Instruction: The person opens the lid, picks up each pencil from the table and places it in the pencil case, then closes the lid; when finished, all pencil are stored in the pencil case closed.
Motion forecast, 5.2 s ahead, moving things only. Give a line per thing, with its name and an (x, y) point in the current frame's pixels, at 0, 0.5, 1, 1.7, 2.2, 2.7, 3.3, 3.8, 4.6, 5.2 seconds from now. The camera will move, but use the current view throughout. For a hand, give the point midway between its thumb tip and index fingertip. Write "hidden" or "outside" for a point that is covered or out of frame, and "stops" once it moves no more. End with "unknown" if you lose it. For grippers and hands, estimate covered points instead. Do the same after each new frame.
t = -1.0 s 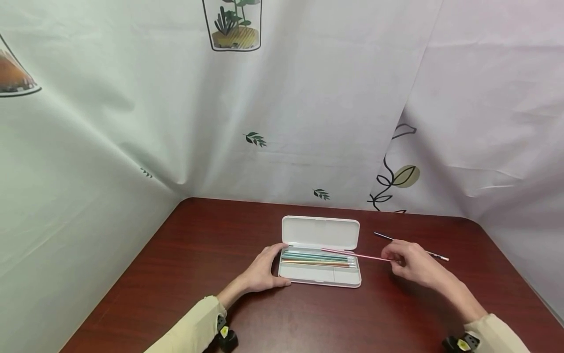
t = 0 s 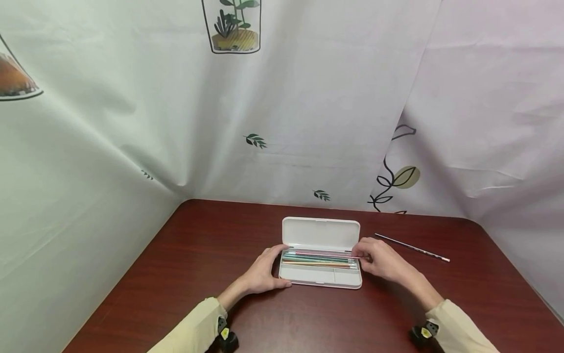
pink pencil: (329, 255) (319, 256) stops
right hand: (356, 262) (350, 263) (348, 264) (349, 262) (403, 256) (433, 259) (430, 259) (429, 259) (430, 259) (427, 263)

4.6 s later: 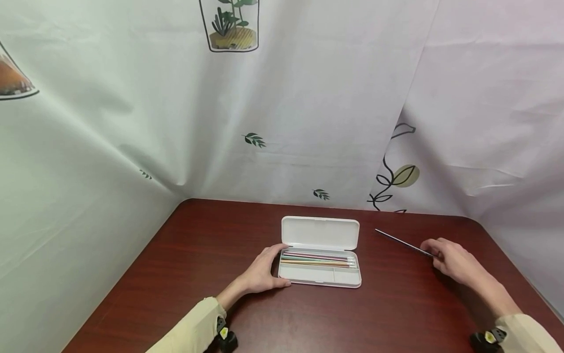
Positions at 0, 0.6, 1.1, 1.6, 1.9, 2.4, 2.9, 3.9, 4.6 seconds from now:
dark blue patterned pencil: (412, 245) (404, 249) (387, 252) (366, 252) (353, 252) (334, 252) (319, 252) stops
right hand: (430, 258) (427, 262) (409, 262) (388, 261) (374, 260) (355, 258) (345, 259) (336, 259) (334, 258)

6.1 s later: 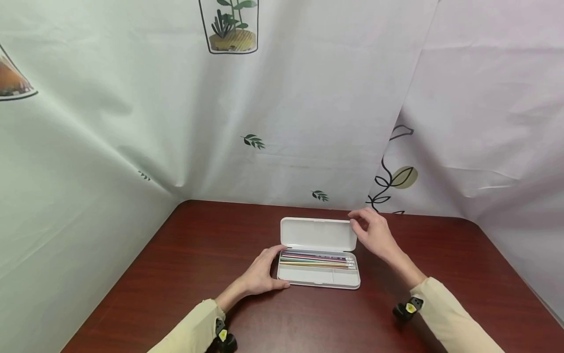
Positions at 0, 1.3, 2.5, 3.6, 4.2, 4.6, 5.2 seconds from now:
right hand: (350, 221) (349, 230) (351, 242) (353, 255) (353, 263) (353, 269) (352, 277)

